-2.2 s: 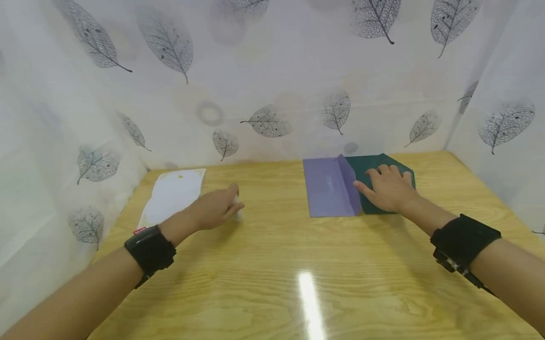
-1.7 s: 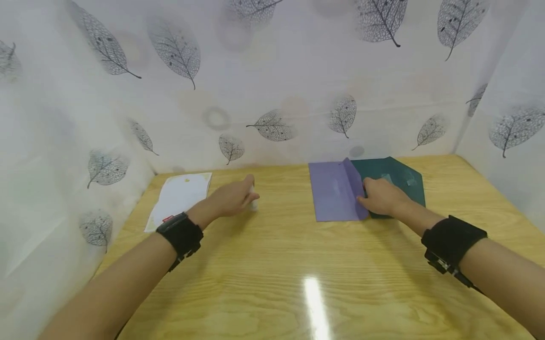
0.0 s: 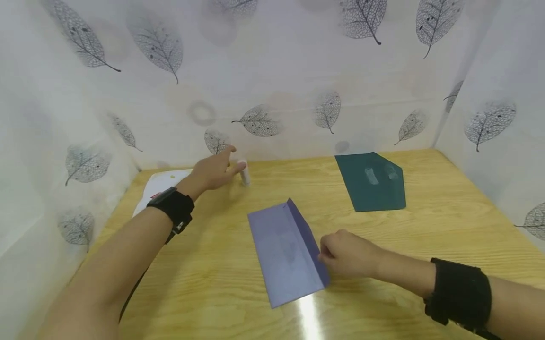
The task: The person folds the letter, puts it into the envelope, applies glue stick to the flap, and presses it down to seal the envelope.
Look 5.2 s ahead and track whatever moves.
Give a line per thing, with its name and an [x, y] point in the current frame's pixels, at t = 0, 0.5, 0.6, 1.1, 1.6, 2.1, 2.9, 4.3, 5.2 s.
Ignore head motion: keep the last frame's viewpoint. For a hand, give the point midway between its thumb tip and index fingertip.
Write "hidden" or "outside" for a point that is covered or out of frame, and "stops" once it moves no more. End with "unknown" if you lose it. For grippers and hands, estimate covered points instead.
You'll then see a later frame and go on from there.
white letter with gold decorations: [162, 187] [162, 187] [162, 187] [163, 197] [164, 193] [164, 192] [164, 189] [190, 198] [216, 206]
left hand: [239, 156] [177, 160] [165, 165] [153, 189] [154, 193] [152, 191] [142, 186] [172, 191] [201, 195]
right hand: [323, 261] [318, 260] [318, 259] [317, 256] [317, 261] [316, 268] [317, 271] [317, 272] [316, 266]

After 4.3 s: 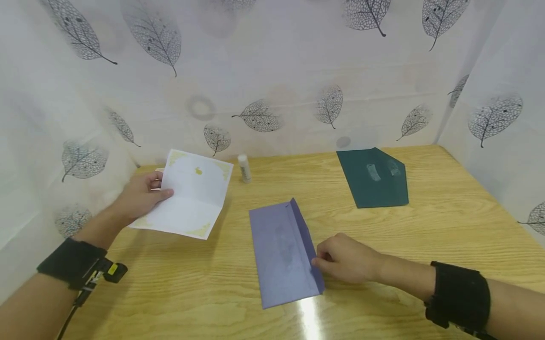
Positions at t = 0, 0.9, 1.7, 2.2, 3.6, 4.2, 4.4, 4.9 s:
purple envelope: [285, 252] [285, 252] [276, 219] stops
white letter with gold decorations: [189, 196] [215, 207] [241, 211] [253, 204] [287, 199] [287, 199] [287, 201] [290, 227]
left hand: [171, 188] [201, 191] [223, 193] [234, 185] [253, 198] [251, 200] [250, 202] [246, 201]
right hand: [319, 270] [318, 264] [302, 245] [295, 220] [329, 207] [328, 199] stops

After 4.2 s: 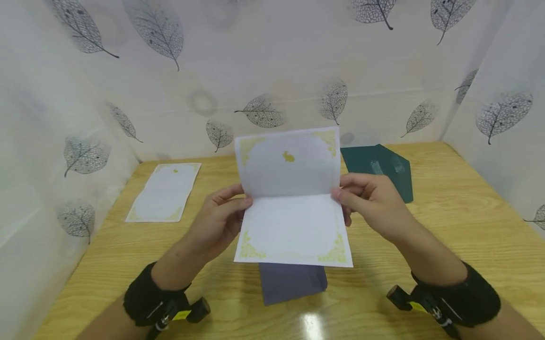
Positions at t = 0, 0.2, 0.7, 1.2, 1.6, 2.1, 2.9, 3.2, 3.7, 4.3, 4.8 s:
white letter with gold decorations: [291, 195] [292, 198] [294, 224] [300, 242] [299, 270] [284, 277] [283, 275] [284, 278] [285, 286] [293, 258] [282, 251]
left hand: [254, 197] [254, 198] [250, 198] [271, 223] [276, 254] [280, 249] [279, 245] [281, 248] [285, 255] [267, 234] [253, 218]
right hand: [333, 196] [335, 196] [334, 197] [329, 199] [318, 217] [306, 228] [305, 225] [300, 234] [296, 250] [313, 224] [317, 234]

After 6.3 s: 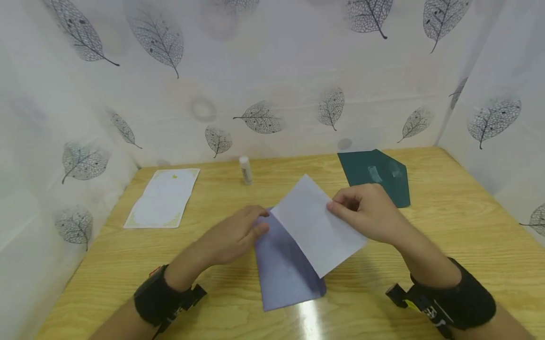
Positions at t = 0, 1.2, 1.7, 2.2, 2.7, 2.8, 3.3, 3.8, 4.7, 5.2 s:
purple envelope: [285, 256] [289, 268] [289, 273] [287, 276] [285, 281] [285, 281] [286, 283] [287, 283] [298, 278] [300, 273]
left hand: [268, 220] [264, 248] [262, 252] [255, 256] [251, 261] [249, 262] [251, 266] [252, 266] [260, 259] [263, 254]

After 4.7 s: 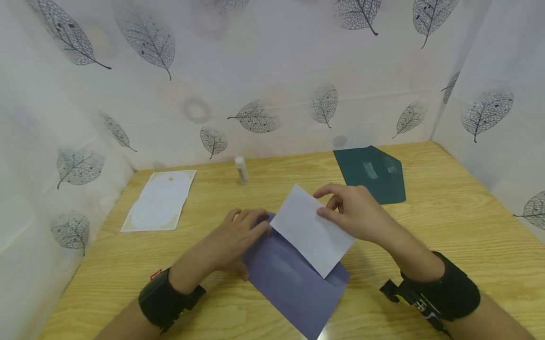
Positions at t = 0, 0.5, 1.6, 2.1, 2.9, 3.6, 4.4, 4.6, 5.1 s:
purple envelope: [295, 276] [296, 271] [299, 267] [299, 267] [301, 265] [301, 262] stops
white letter with gold decorations: [312, 230] [309, 214] [310, 220] [309, 234] [308, 248] stops
right hand: [317, 206] [322, 202] [317, 201] [311, 216] [305, 244] [308, 252] [309, 250] [309, 249] [307, 236]

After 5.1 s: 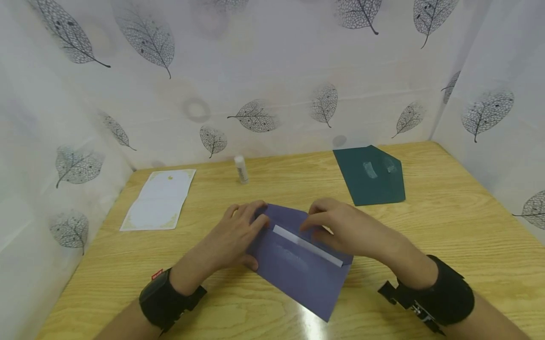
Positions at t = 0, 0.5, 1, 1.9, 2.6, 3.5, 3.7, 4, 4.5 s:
purple envelope: [301, 259] [300, 259] [299, 249] [287, 237] stops
left hand: [261, 249] [262, 248] [267, 238] [266, 250] [262, 257] [262, 256] [261, 256] [263, 239] [242, 160]

